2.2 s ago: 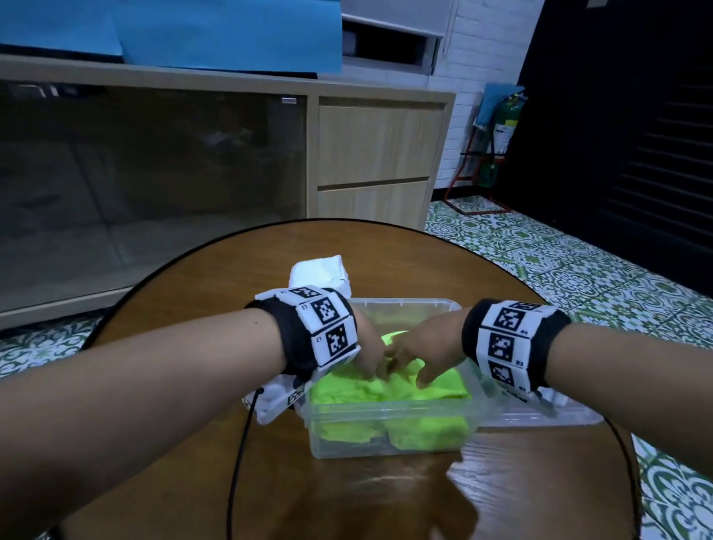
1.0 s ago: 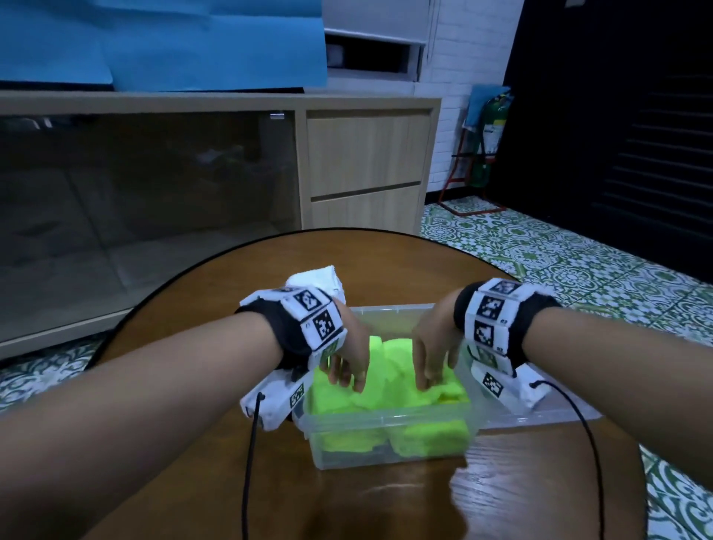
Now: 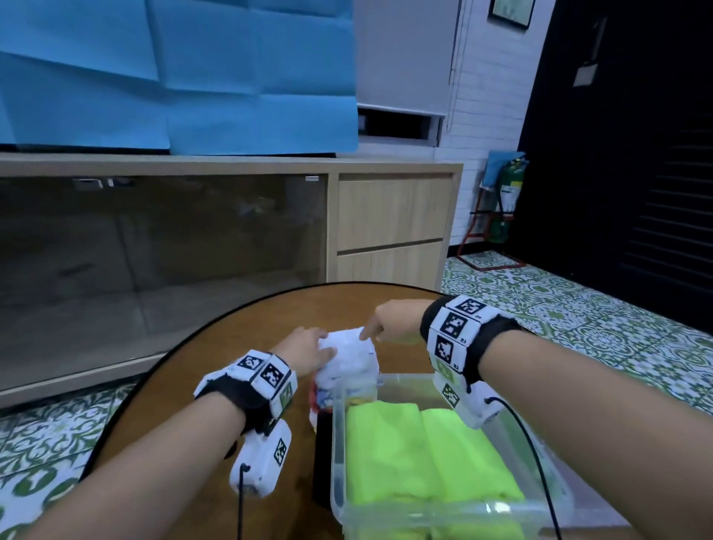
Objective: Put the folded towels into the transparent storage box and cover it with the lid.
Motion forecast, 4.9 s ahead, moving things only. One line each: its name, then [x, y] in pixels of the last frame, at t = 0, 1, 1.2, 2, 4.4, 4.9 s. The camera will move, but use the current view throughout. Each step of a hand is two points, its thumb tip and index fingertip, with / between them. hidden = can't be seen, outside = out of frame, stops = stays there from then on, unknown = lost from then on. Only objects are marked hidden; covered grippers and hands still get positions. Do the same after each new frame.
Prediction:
folded white towel: [349, 355] [352, 350] [358, 316] [476, 424] [473, 451] [471, 448]
blue and yellow floral towel: [340, 396] [351, 364] [354, 357] [404, 431] [379, 446] [381, 454]
left hand: [334, 348]/[325, 337] [358, 344]/[341, 354] [356, 312]/[332, 302] [387, 411]/[395, 413] [396, 446]/[384, 439] [401, 442]/[390, 439]
right hand: [380, 330]/[362, 333] [364, 346]/[373, 354] [364, 315]/[372, 318] [477, 396]/[461, 378] [462, 430]/[462, 432] [452, 421]/[444, 411]

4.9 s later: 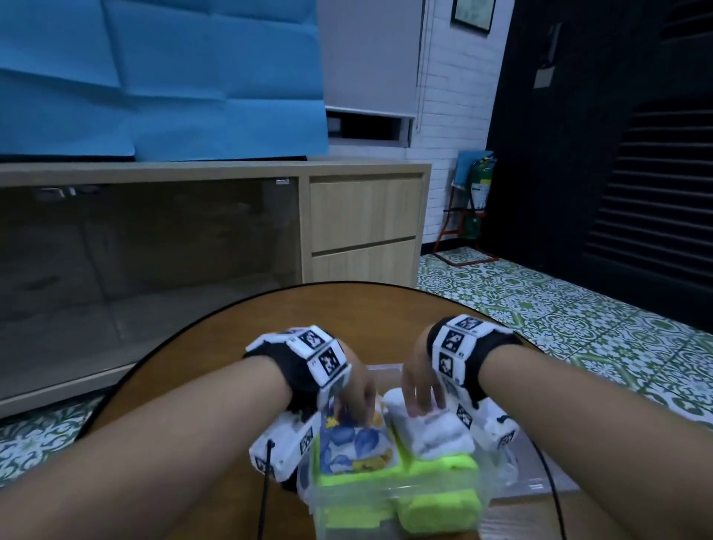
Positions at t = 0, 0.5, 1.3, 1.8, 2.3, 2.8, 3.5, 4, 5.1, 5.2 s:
folded white towel: [428, 426] [416, 416] [416, 416] [416, 416] [416, 416] [416, 416] hidden hidden hidden hidden
blue and yellow floral towel: [355, 444] [365, 429] stops
folded coral red towel: [275, 364] [275, 364] [308, 317] [391, 357] [436, 413] [439, 430] [417, 439] [428, 433] [433, 419] [433, 419]
left hand: [366, 427]/[357, 426] [274, 347]/[259, 361] [309, 322]/[307, 313] [381, 351]/[382, 324] [407, 399]/[394, 397] [367, 454]/[352, 406] [362, 469]/[378, 392] [360, 470]/[385, 403] [329, 355]/[329, 351] [311, 345]/[314, 346]
right hand: [414, 405]/[409, 397] [347, 336]/[345, 337] [331, 327]/[340, 320] [404, 346]/[401, 340] [440, 377]/[426, 353] [438, 441]/[422, 404] [424, 456]/[423, 448] [421, 446]/[409, 397] [364, 351]/[352, 342] [346, 337]/[339, 331]

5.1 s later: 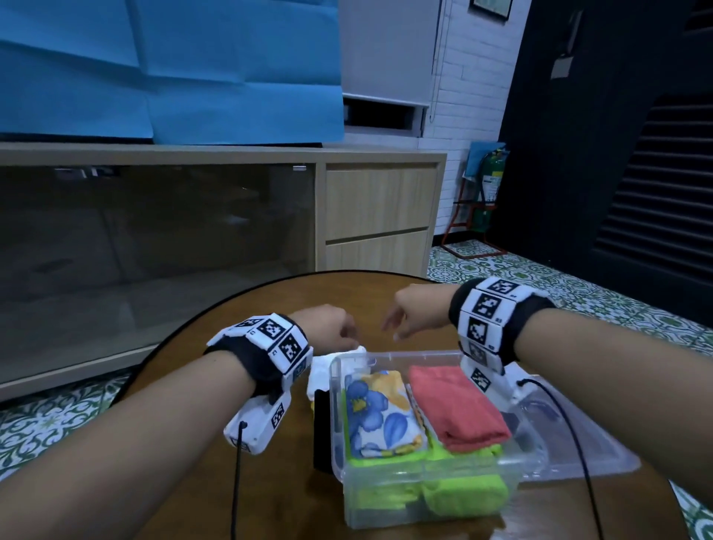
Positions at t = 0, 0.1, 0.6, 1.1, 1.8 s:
folded white towel: [328, 371] [328, 371] [348, 352] [351, 281] [409, 299]
folded mustard yellow towel: hidden hidden hidden [321, 293] [398, 347]
left hand: [358, 340]/[356, 337] [338, 331]/[339, 332] [353, 366]/[331, 365] [334, 246]/[344, 264] [379, 284]/[391, 294]
right hand: [393, 337]/[379, 328] [374, 323]/[365, 318] [358, 339]/[359, 327] [360, 273]/[365, 265] [409, 277]/[411, 279]

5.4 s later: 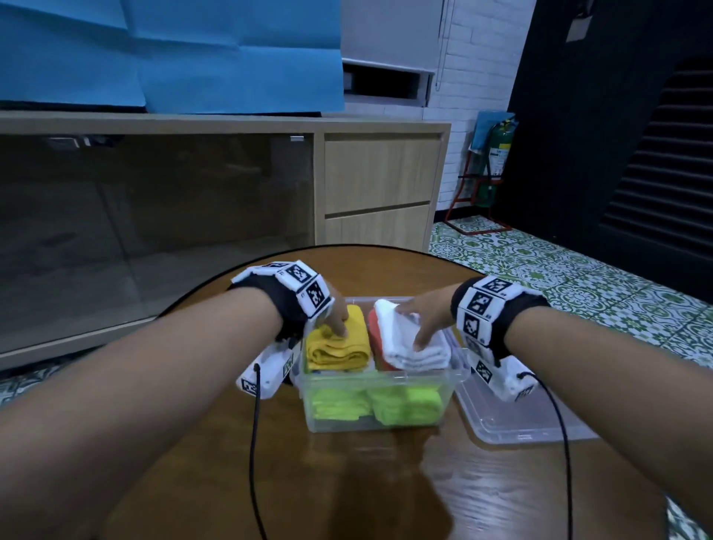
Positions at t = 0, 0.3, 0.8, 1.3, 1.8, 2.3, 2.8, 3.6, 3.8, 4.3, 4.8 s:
folded white towel: [410, 336] [399, 342] [395, 342] [401, 332] [402, 324] stops
clear lid with black handle: [521, 403] [521, 403] [521, 403] [521, 403] [521, 403] [568, 395] [634, 399] [386, 347] [370, 338] [378, 338] [378, 336]
left hand: [347, 336]/[334, 324] [337, 365]/[340, 331] [343, 362]/[360, 323] [344, 340]/[357, 311] [484, 330]/[474, 327] [490, 435]/[489, 418] [521, 373]/[532, 368] [313, 258]/[324, 249] [307, 268]/[318, 262] [314, 289]/[320, 277] [335, 327]/[327, 302]
right hand: [408, 341]/[399, 303] [412, 366]/[392, 317] [404, 368]/[382, 318] [408, 348]/[389, 307] [501, 349]/[476, 327] [591, 430]/[567, 418] [642, 385]/[616, 369] [418, 260]/[408, 250] [408, 271]/[388, 262] [422, 300]/[413, 286] unknown

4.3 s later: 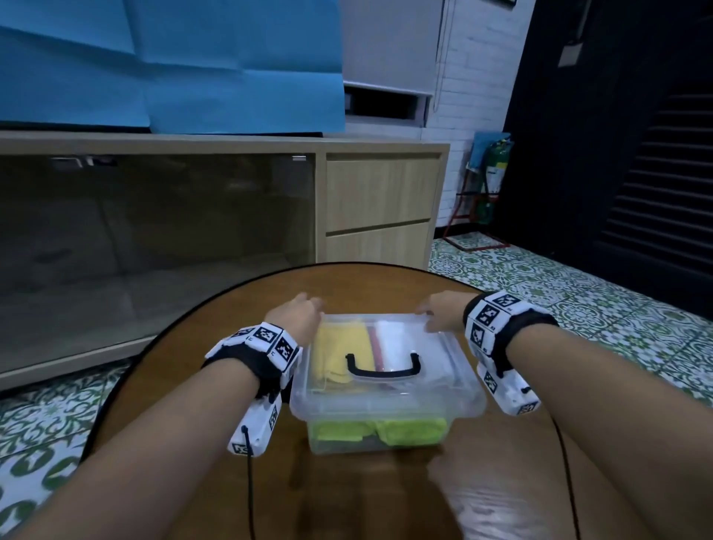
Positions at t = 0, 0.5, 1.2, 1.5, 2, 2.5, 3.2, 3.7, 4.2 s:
clear lid with black handle: [384, 363] [384, 357] [380, 349] stops
left hand: [318, 311]/[323, 298] [340, 351]/[330, 324] [333, 342]/[326, 318] [305, 336]/[274, 316] [295, 347]/[296, 342] [295, 342]/[302, 339] [304, 350]/[291, 340] [302, 346]/[297, 316] [305, 348]/[300, 318]

